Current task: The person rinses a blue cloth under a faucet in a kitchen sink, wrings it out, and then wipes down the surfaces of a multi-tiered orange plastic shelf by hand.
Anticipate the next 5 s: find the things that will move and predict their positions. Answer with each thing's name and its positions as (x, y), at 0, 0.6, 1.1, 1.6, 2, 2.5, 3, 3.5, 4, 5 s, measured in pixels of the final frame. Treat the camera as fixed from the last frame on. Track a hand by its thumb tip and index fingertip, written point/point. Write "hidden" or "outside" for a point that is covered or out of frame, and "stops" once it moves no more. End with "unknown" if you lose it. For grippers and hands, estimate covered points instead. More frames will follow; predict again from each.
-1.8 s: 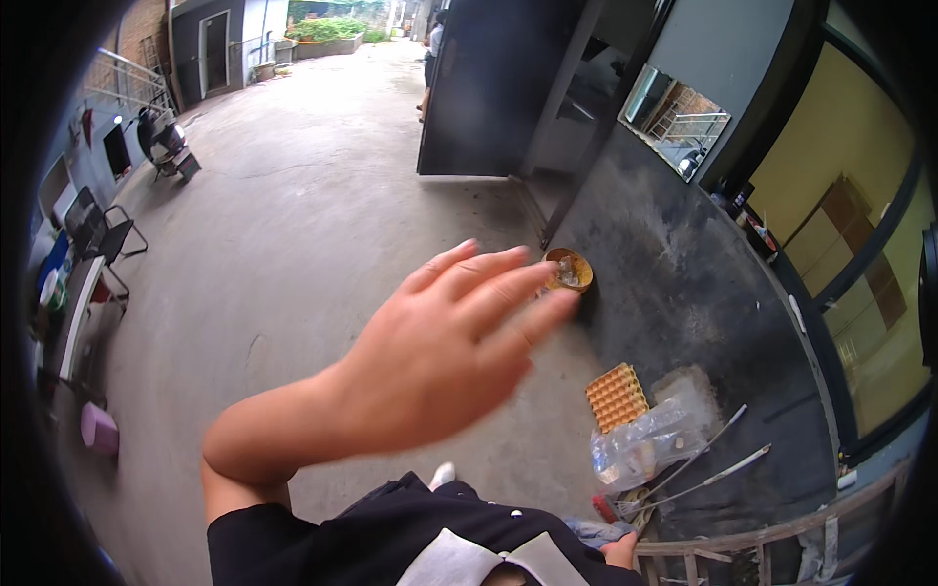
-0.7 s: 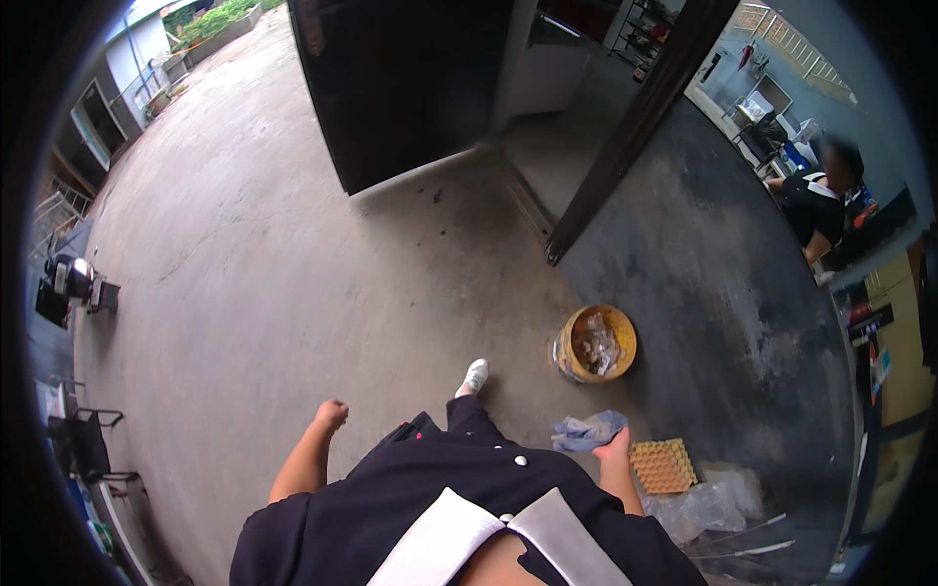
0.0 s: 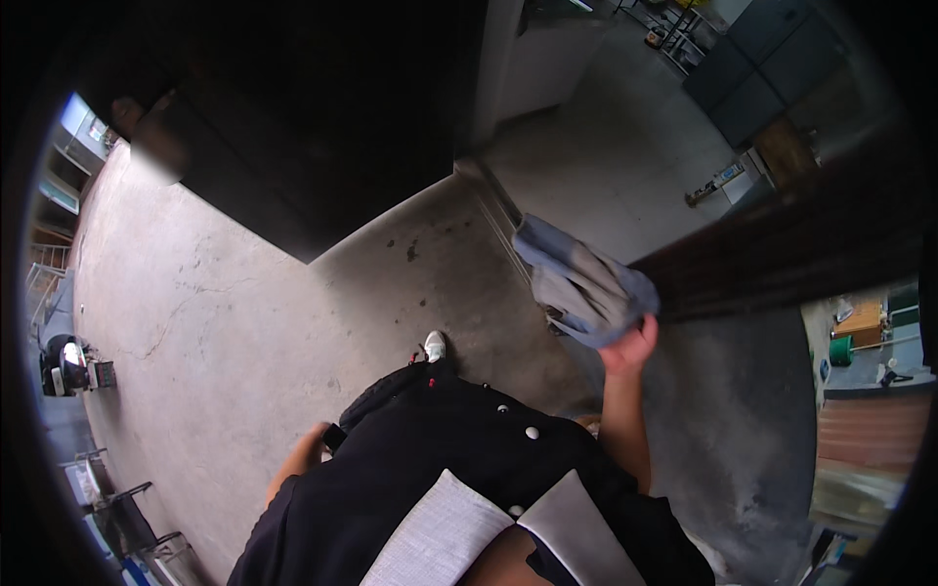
blue-grey cloth: (583, 286) (627, 171) (652, 112) (665, 50) outside outside outside stops
left hand: (338, 427)/(339, 432) (393, 215)/(392, 216) (445, 134)/(441, 139) (569, 29)/(568, 30) outside outside outside (512, 2)/(509, 10) outside outside
right hand: (652, 309)/(624, 277) (654, 168)/(639, 152) (668, 107)/(662, 102) (681, 46)/(670, 39) outside outside outside outside outside outside

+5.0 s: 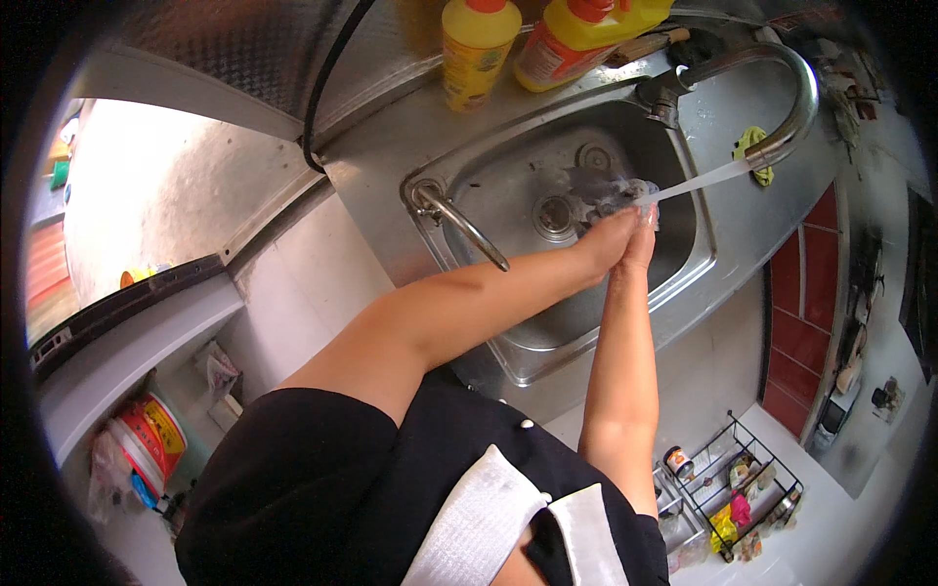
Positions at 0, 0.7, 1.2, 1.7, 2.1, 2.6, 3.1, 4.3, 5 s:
blue-grey cloth: (608, 199) (566, 188) (597, 220) (575, 199) (586, 202) (586, 233) (591, 217) (601, 232) (631, 220)
left hand: (632, 202)/(647, 211) (590, 176)/(606, 200) (580, 180)/(608, 198) (606, 207)/(615, 220) (605, 210)/(618, 222) (596, 198)/(619, 224) (577, 192)/(598, 202) (609, 242)/(616, 242) (618, 168)/(625, 193)
right hand: (650, 204)/(629, 199) (601, 202)/(579, 202) (623, 198)/(610, 191) (618, 204)/(614, 211) (618, 210)/(618, 213) (589, 248)/(586, 237) (637, 190)/(638, 186) (637, 213)/(628, 221) (623, 208)/(635, 206)

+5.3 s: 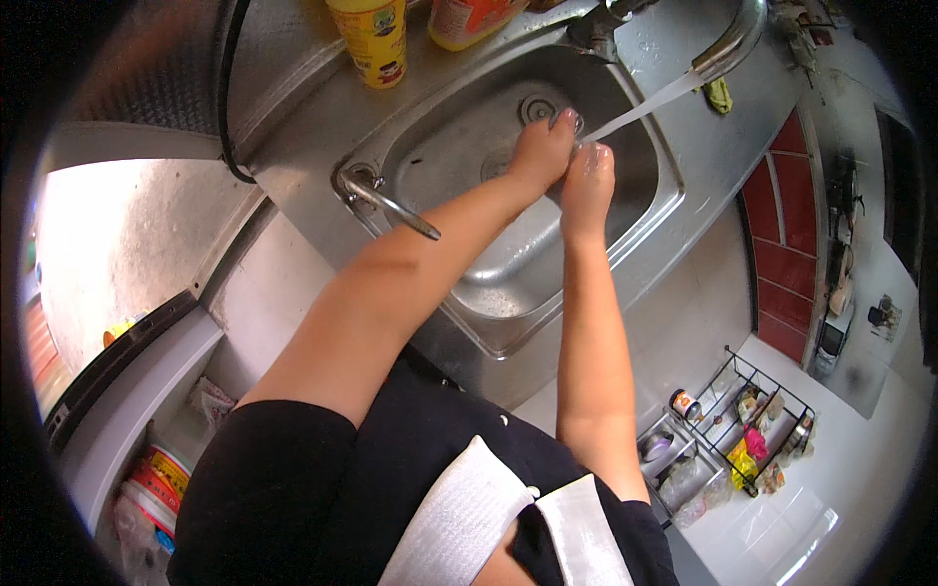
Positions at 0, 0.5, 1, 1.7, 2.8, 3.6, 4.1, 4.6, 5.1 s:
blue-grey cloth: (569, 158) (581, 130) (571, 127) (590, 149) (584, 141) (603, 150) (539, 138) (581, 146) (582, 160)
left hand: (573, 110)/(561, 136) (589, 98)/(606, 117) (561, 86)/(569, 93) (542, 126)/(541, 108) (532, 90)/(528, 91) (602, 141)/(601, 93) (559, 79)/(550, 72) (559, 102)/(556, 95) (599, 135)/(594, 109)
right hand: (580, 144)/(576, 146) (605, 169)/(614, 144) (597, 148)/(602, 138) (641, 115)/(634, 111) (653, 106)/(653, 99) (611, 116)/(605, 106) (625, 170)/(619, 164) (624, 139)/(610, 133) (601, 119)/(607, 118)

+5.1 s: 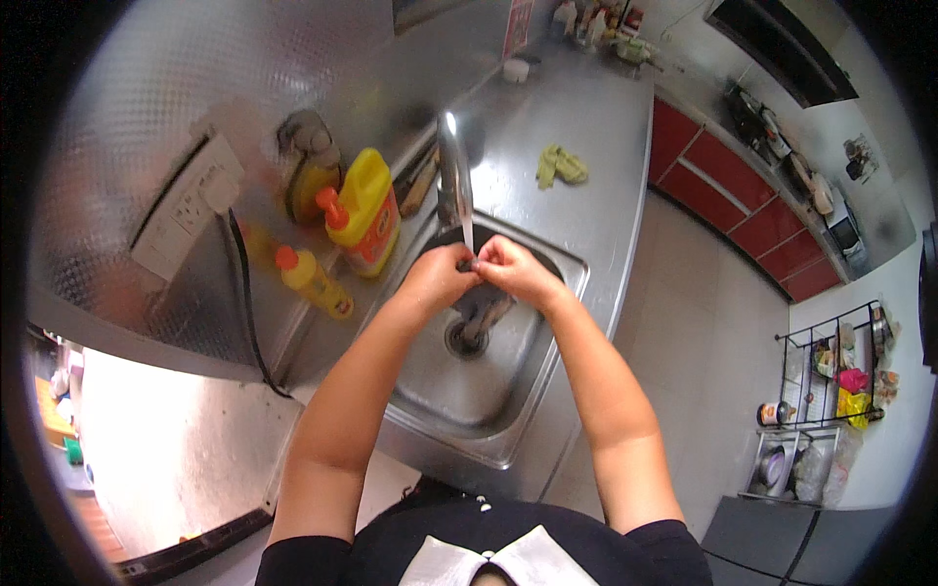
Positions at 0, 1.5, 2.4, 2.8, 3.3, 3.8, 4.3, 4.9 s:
blue-grey cloth: (479, 300) (477, 271) (465, 278) (460, 275) (472, 276) (471, 283) (486, 270) (467, 262)
left hand: (477, 278)/(469, 262) (468, 236)/(463, 228) (455, 231)/(459, 241) (452, 237)/(444, 232) (466, 233)/(457, 225) (486, 245)/(482, 229) (472, 237)/(479, 236) (450, 231)/(461, 241)
right hand: (473, 267)/(480, 262) (490, 227)/(492, 220) (473, 233)/(470, 225) (468, 240)/(466, 235) (507, 275)/(506, 263) (471, 255)/(467, 238) (507, 227)/(493, 235) (457, 248)/(465, 256)

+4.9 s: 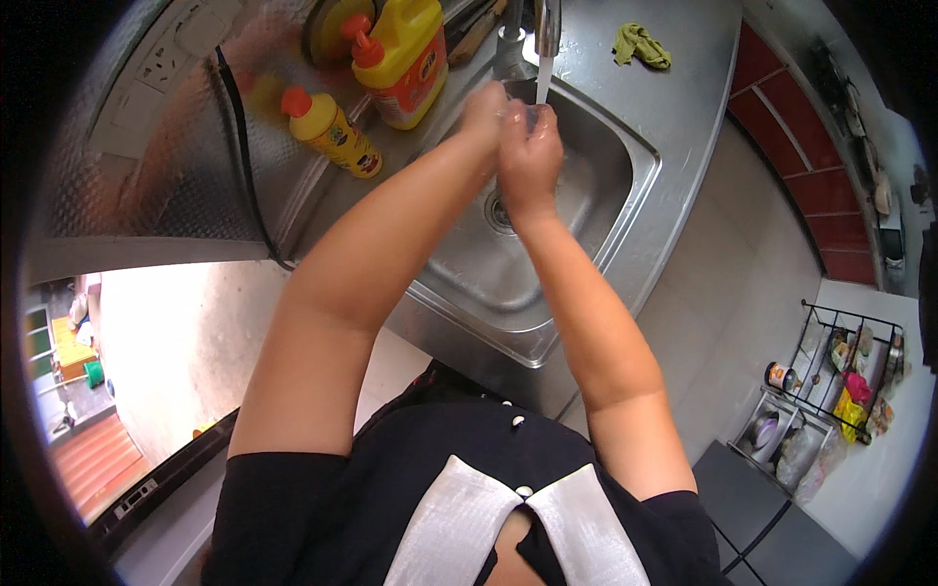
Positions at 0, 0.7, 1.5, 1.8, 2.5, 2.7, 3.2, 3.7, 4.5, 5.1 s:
blue-grey cloth: (523, 125) (559, 113) (519, 166) (515, 172) (530, 153) (532, 151) (538, 142) (543, 127) (541, 181) (546, 160)
left hand: (505, 88)/(516, 101) (567, 127)/(554, 120) (530, 148)/(530, 160) (538, 145)/(536, 160) (529, 127)/(543, 122) (529, 126)/(542, 117) (533, 102)/(532, 98) (540, 91)/(543, 94) (532, 159)/(523, 131) (518, 147)/(522, 143)
right hand: (516, 105)/(523, 116) (604, 88)/(582, 88) (540, 146)/(531, 155) (536, 168)/(515, 161) (544, 164)/(540, 141) (575, 136)/(565, 122) (581, 106)/(568, 106) (580, 108)/(572, 97) (515, 144)/(511, 125) (545, 165)/(534, 130)

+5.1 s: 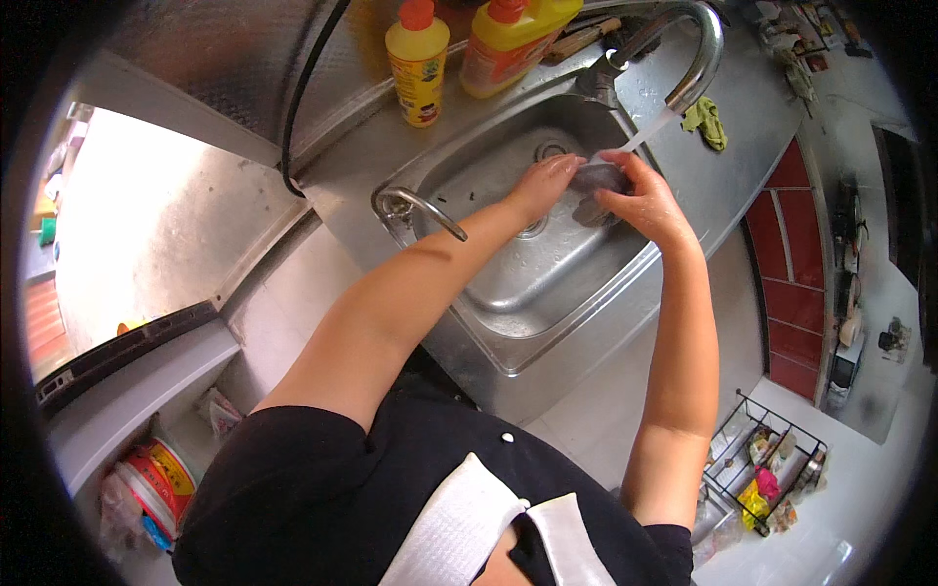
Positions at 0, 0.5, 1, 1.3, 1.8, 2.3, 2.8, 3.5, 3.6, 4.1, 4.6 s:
blue-grey cloth: (598, 188) (579, 181) (587, 202) (584, 193) (581, 216) (597, 212) (583, 208) (548, 273) (547, 282) (582, 327) (586, 305)
left hand: (577, 164)/(575, 160) (572, 148)/(600, 175) (593, 181)/(608, 206) (608, 222)/(600, 213) (600, 215)/(595, 216) (603, 196)/(607, 194) (581, 195)/(598, 212) (565, 301)/(554, 288) (559, 296)/(549, 294) (591, 322)/(604, 346) (588, 334)/(578, 325)
right hand: (602, 194)/(604, 157) (585, 211)/(580, 187) (619, 166)/(596, 151) (585, 164)/(587, 159) (608, 140)/(596, 137) (608, 95)/(591, 92) (632, 192)/(592, 164) (555, 222)/(556, 223) (556, 228)/(556, 231) (643, 258)/(632, 238) (596, 230)/(581, 240)

